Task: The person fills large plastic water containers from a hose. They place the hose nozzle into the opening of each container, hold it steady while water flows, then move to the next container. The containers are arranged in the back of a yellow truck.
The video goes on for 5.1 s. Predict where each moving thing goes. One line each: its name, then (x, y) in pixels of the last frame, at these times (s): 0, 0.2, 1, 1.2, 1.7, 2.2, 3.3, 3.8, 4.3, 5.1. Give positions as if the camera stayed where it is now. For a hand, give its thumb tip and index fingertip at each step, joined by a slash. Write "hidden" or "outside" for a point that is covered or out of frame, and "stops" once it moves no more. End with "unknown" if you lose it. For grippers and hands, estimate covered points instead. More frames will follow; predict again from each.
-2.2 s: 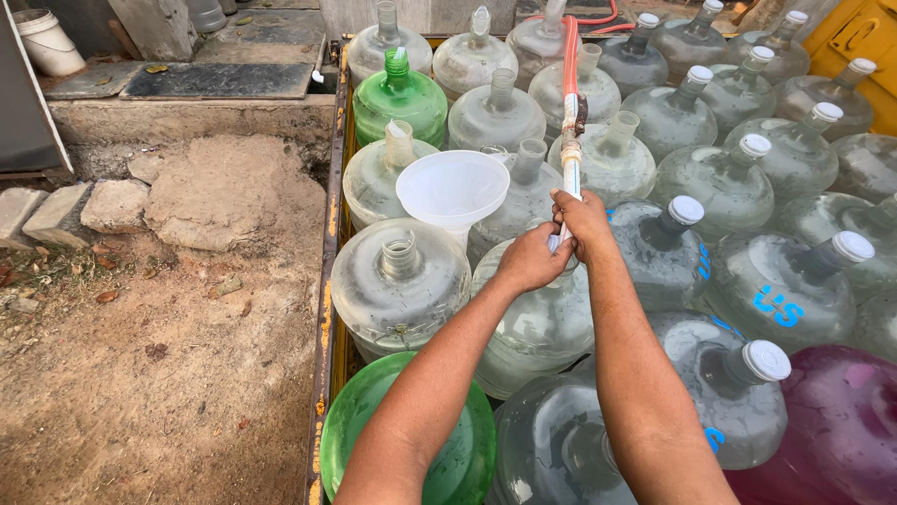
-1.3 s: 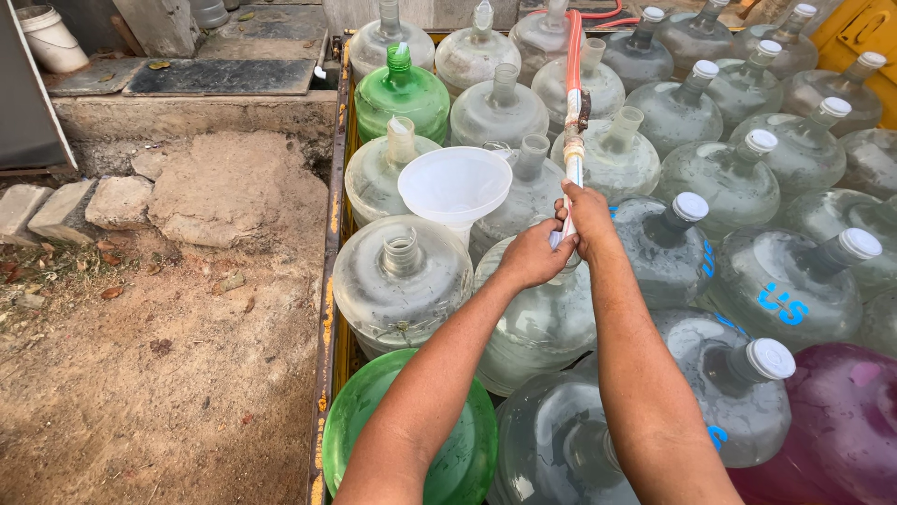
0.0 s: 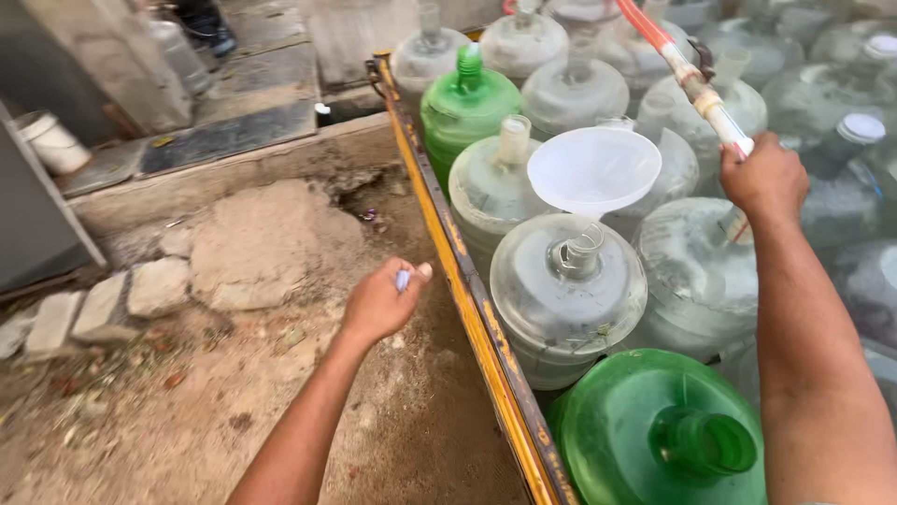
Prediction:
orange hose with white pipe nozzle: (692, 84) (697, 87) (722, 138) (742, 162) (782, 151) (692, 149) (701, 109) (701, 99) (670, 193) (639, 284)
white bottle cap: (402, 281) (460, 211) (566, 59) (588, 27) outside (569, 16) hidden hidden hidden hidden
left hand: (429, 272)/(415, 282) (484, 206)/(469, 213) (670, 38)/(666, 50) (674, 42)/(672, 54) outside (597, 5)/(578, 1) (633, 47)/(639, 42) (629, 36)/(643, 27) (591, 96)/(615, 79) (582, 186)/(604, 179)
right hand: (722, 152)/(751, 150) (727, 164)/(761, 153) (767, 251)/(802, 228) (793, 291)/(837, 273) (837, 303)/(875, 293) (771, 256)/(792, 254) (781, 220)/(805, 214) (783, 209)/(807, 203) (778, 395)/(816, 388) (691, 445)/(728, 453)

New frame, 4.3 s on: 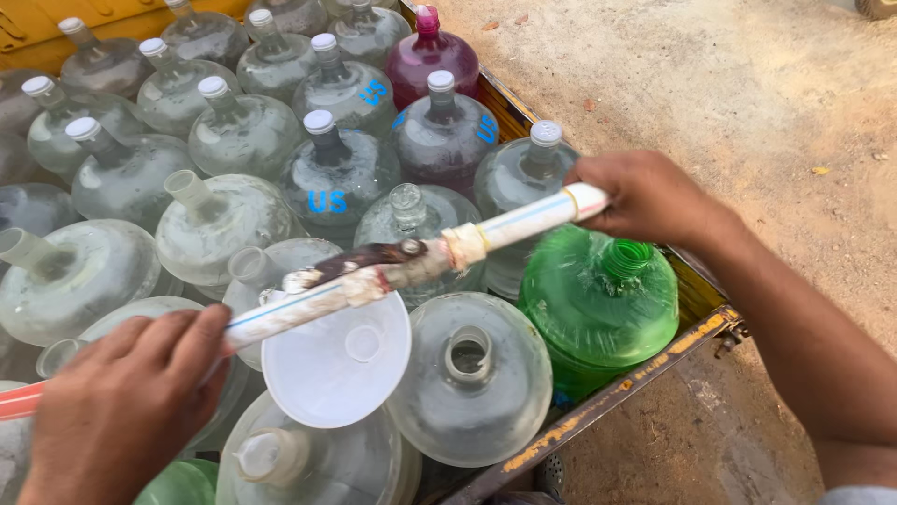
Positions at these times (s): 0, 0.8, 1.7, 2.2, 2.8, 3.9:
orange hose with white pipe nozzle: (399, 271) (456, 311) (442, 325) (445, 334) (468, 302) (463, 308)
white plastic funnel: (336, 353) (336, 353) (336, 353) (336, 353) (339, 356) (277, 149)
white bottle cap: hidden hidden (416, 199) (438, 193) (403, 197) (403, 197)
left hand: (216, 352)/(206, 316) (329, 368)/(326, 341) (427, 213)/(410, 190) (436, 214)/(426, 202) (337, 298)/(331, 275) (217, 192)/(208, 183)
right hand: (575, 223)/(573, 202) (579, 285)/(583, 262) (576, 299)/(578, 270) (584, 301)/(587, 270) (590, 280)/(591, 259) (589, 282)/(586, 260)

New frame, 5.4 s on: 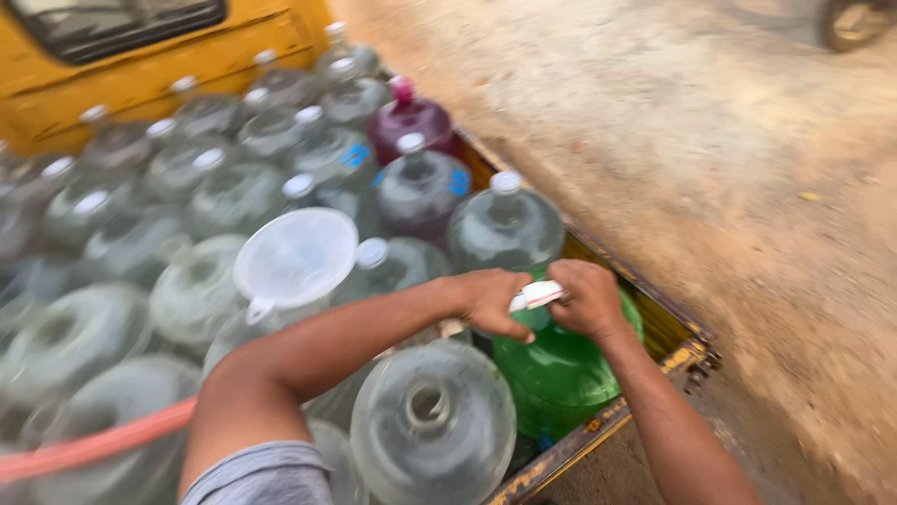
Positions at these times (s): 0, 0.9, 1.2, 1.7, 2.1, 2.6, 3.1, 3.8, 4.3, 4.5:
orange hose with white pipe nozzle: (418, 337) (450, 314) (418, 326) (415, 344) (414, 347) (419, 351) (421, 349) (428, 342) stops
left hand: (527, 339)/(526, 298) (480, 324)/(496, 277) (493, 336)/(508, 289) (541, 315)/(534, 314) (548, 306)/(541, 312) (555, 306)/(541, 315) (554, 304)/(545, 311) (553, 305)/(530, 310) stops
right hand: (550, 295)/(557, 284) (520, 289)/(533, 281) (525, 296)/(537, 283) (546, 295)/(553, 284) stops

